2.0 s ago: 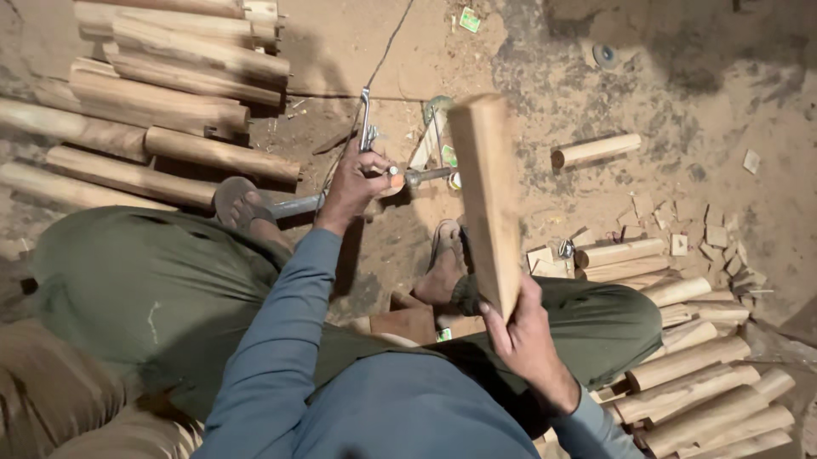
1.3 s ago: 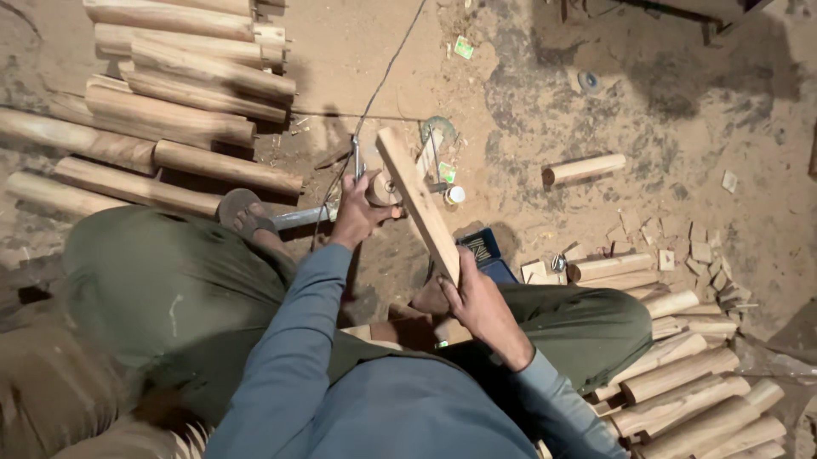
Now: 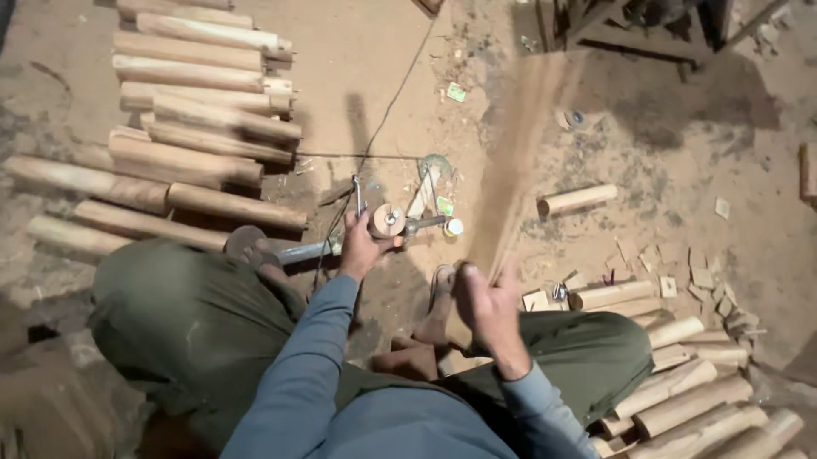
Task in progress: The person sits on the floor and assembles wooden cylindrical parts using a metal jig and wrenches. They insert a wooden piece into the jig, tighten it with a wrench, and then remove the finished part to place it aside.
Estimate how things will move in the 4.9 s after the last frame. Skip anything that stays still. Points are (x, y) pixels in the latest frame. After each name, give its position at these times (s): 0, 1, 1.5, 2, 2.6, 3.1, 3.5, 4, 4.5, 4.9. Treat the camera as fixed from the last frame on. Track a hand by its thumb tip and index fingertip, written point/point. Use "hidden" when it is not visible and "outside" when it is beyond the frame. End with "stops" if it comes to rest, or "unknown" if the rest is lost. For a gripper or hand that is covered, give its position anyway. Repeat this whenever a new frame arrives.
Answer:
wooden stick used as a mallet: (513, 179) (449, 217) stops
short open-end wrench: (359, 196) (364, 229) (409, 233) (407, 244) (404, 308) (385, 286) (397, 269) stops
long ring wrench: (357, 193) (360, 219) (408, 253) (412, 261) (445, 257) (447, 224) (430, 232) (425, 237) (421, 221) (410, 249)
left hand: (403, 236)/(375, 204) (364, 205)/(361, 194) (420, 236)/(421, 233) (417, 249)/(419, 234) (416, 277)/(417, 273) (389, 258)/(397, 259) (401, 252)/(402, 248) (400, 242)/(402, 238) (397, 240)/(401, 237) (398, 239)/(397, 233)
right hand: (470, 267)/(479, 254) (400, 286)/(400, 285) (419, 275)/(421, 260) (413, 281)/(408, 272) (446, 280)/(441, 280) (454, 240)/(444, 238) (440, 243)/(429, 239) (440, 246)/(434, 240) (437, 221)/(432, 215) (420, 247)/(414, 242)

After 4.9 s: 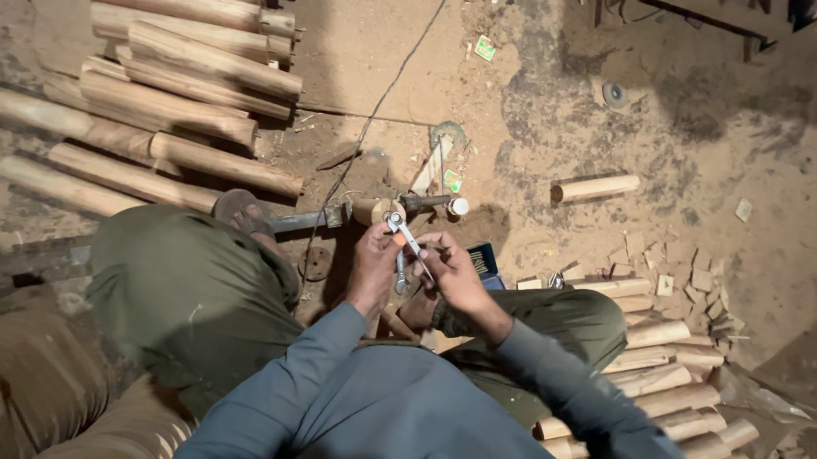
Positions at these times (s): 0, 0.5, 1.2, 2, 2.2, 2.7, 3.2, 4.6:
short open-end wrench: (400, 260) (401, 262) (401, 261) (397, 255) (399, 245) (406, 263) hidden (374, 186)
long ring wrench: (415, 249) (424, 229) (427, 221) (428, 219) (429, 226) (434, 245) (446, 250) (403, 244)
small bolt with nuts: (394, 218) (396, 223) (397, 225) (382, 220) (373, 203) (381, 236) (401, 266) (363, 213)
left hand: (404, 234)/(404, 227) (402, 240)/(402, 231) (402, 233)/(403, 233) (419, 233)/(432, 217) (425, 240)/(436, 217) (425, 241)/(432, 247) (406, 238)/(378, 200) (394, 207)/(372, 187)
right hand: (425, 248)/(419, 241) (436, 232)/(433, 224) (433, 221)/(436, 215) (461, 229)/(469, 221) (447, 234)/(458, 233) (449, 253)/(463, 254) (479, 251)/(478, 224) (361, 297)/(357, 277)

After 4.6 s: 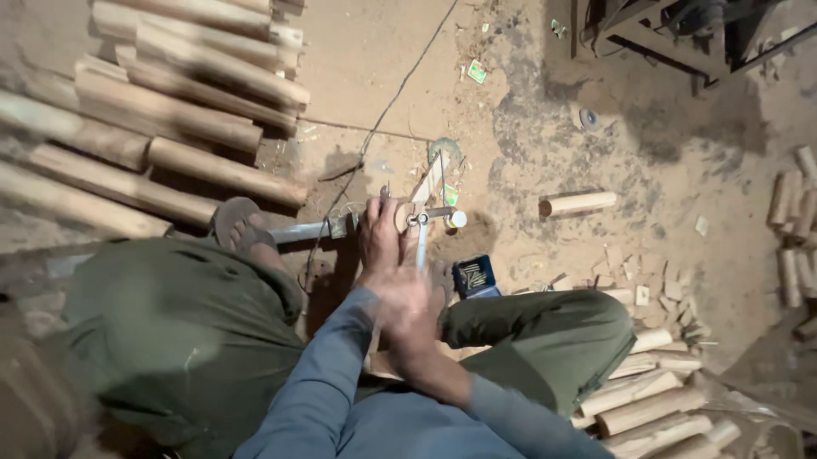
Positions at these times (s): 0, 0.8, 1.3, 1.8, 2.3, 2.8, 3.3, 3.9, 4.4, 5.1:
long ring wrench: (421, 252) (434, 251) (418, 178) (403, 244) (457, 226) (385, 214) (440, 256) (430, 194) (398, 257) (436, 257)
small bolt with nuts: (420, 219) (416, 215) (400, 215) (420, 205) (411, 225) (422, 220) (413, 221) (404, 226) (412, 217) (410, 225)
left hand: (406, 216)/(383, 196) (408, 220)/(399, 194) (412, 226)/(384, 195) (414, 224)/(396, 198) (417, 234)/(394, 206) (418, 233)/(401, 206) (416, 236)/(392, 201) (420, 239)/(388, 204) (415, 230)/(396, 202) (416, 237)/(394, 210)
right hand: (379, 307)/(376, 286) (460, 288)/(457, 269) (422, 84)/(413, 70) (333, 321)/(305, 304) (490, 205)/(476, 193) (273, 191)/(249, 166) (464, 283)/(461, 267) (445, 120)/(431, 107) (331, 330)/(317, 316) (469, 287)/(456, 274)

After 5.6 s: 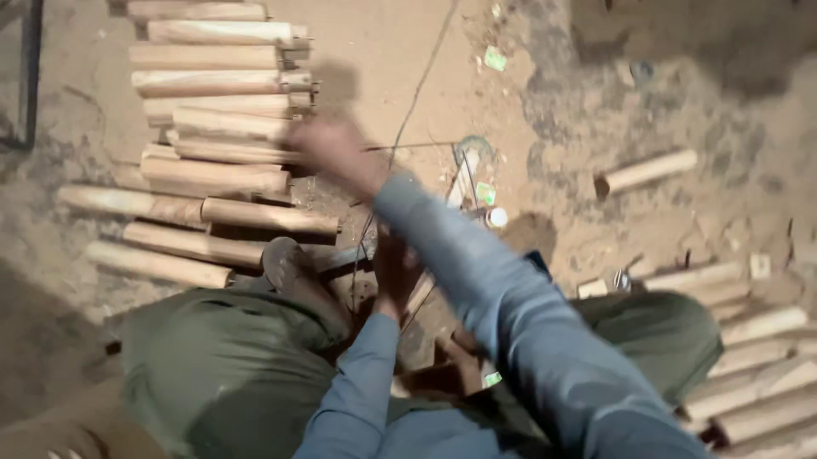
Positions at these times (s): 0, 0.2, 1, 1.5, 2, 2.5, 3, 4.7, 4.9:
long ring wrench: (444, 233) (443, 224) (420, 204) (405, 279) (453, 217) (401, 284) (452, 222) (399, 284) (373, 258)
left hand: (433, 250)/(410, 225) (424, 250)/(386, 219) (422, 246)/(393, 224) (425, 246)/(405, 229) (428, 251)/(400, 232) (422, 244)/(404, 234) (427, 255)/(399, 234) (407, 238)/(401, 226) (421, 245)/(403, 234)
right hand: (307, 158)/(304, 142) (470, 185)/(454, 180) (387, 113)/(380, 98) (343, 350)/(326, 336) (465, 163)/(445, 152) (334, 354)/(304, 342) (475, 180)/(449, 171) (349, 359)/(321, 341) (248, 264)/(219, 238)

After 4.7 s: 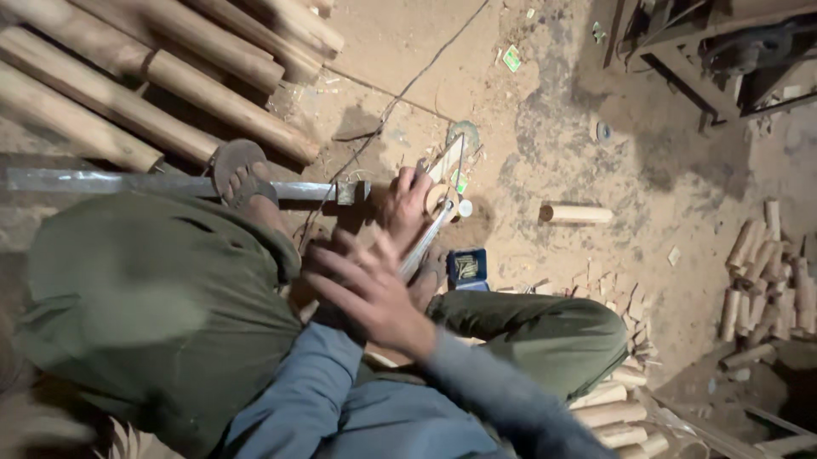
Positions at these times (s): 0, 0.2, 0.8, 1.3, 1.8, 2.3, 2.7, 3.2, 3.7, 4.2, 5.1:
short open-end wrench: (421, 167) (427, 170) (424, 169) (393, 216) (435, 256) (423, 239) (422, 232) (418, 229) (423, 231) (427, 240) (433, 230)
long ring wrench: (426, 240) (409, 204) (465, 241) (576, 262) (544, 283) (511, 289) (450, 284) (423, 272) (418, 265) (430, 257) (584, 209)
small bolt with nuts: (447, 204) (450, 209) (447, 208) (451, 213) (451, 213) (449, 212) (449, 208) (455, 216) (458, 216) (465, 217) (449, 224)
left hand: (433, 197)/(433, 184) (446, 210)/(433, 192) (448, 222)/(432, 185) (414, 235)/(389, 208) (435, 237)/(442, 244) (400, 193)/(424, 230) (400, 184)/(418, 219) (401, 184)/(420, 217) (404, 187)/(420, 221) (419, 196)/(432, 226) (444, 246)/(418, 228)
right hand: (345, 296)/(327, 268) (274, 156)/(254, 112) (481, 269)/(471, 284) (562, 289)/(537, 292) (540, 312)/(515, 314) (508, 316)/(485, 322) (446, 304)/(427, 307) (416, 275)/(403, 284) (410, 267)/(395, 276) (419, 266)/(406, 277) (564, 241)/(555, 256)

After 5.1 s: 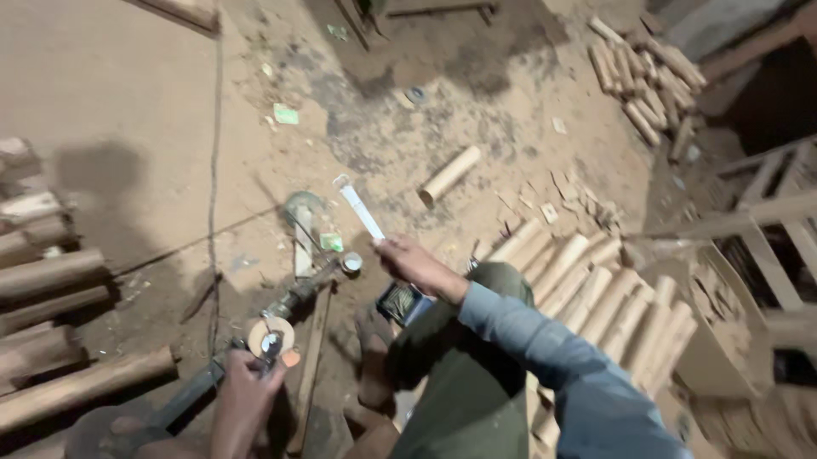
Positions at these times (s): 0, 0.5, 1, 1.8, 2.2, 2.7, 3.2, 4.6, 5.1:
short open-end wrench: (268, 353) (207, 412) (179, 455) (185, 451) (181, 453) (181, 451) (181, 447) (181, 448) (189, 438)
long ring wrench: (366, 219) (248, 449) outside outside outside outside outside outside outside
small bolt with nuts: (272, 339) (254, 361) hidden hidden hidden hidden hidden hidden hidden
left hand: (287, 359)/(258, 362) (218, 422)/(246, 418) (183, 426)/(220, 445) (190, 426)/(233, 424) (190, 429)/(234, 430) (190, 425)/(234, 424) (193, 423)/(231, 421) (191, 428)/(235, 426) (197, 423)/(240, 422)
right hand: (377, 257)/(383, 275) (290, 425)/(298, 404) (238, 422)/(218, 412) (225, 438)/(214, 425) (228, 424)/(228, 407) (226, 433)/(220, 413) (232, 453)/(219, 437) (232, 432)/(228, 421) (235, 433)/(225, 421)

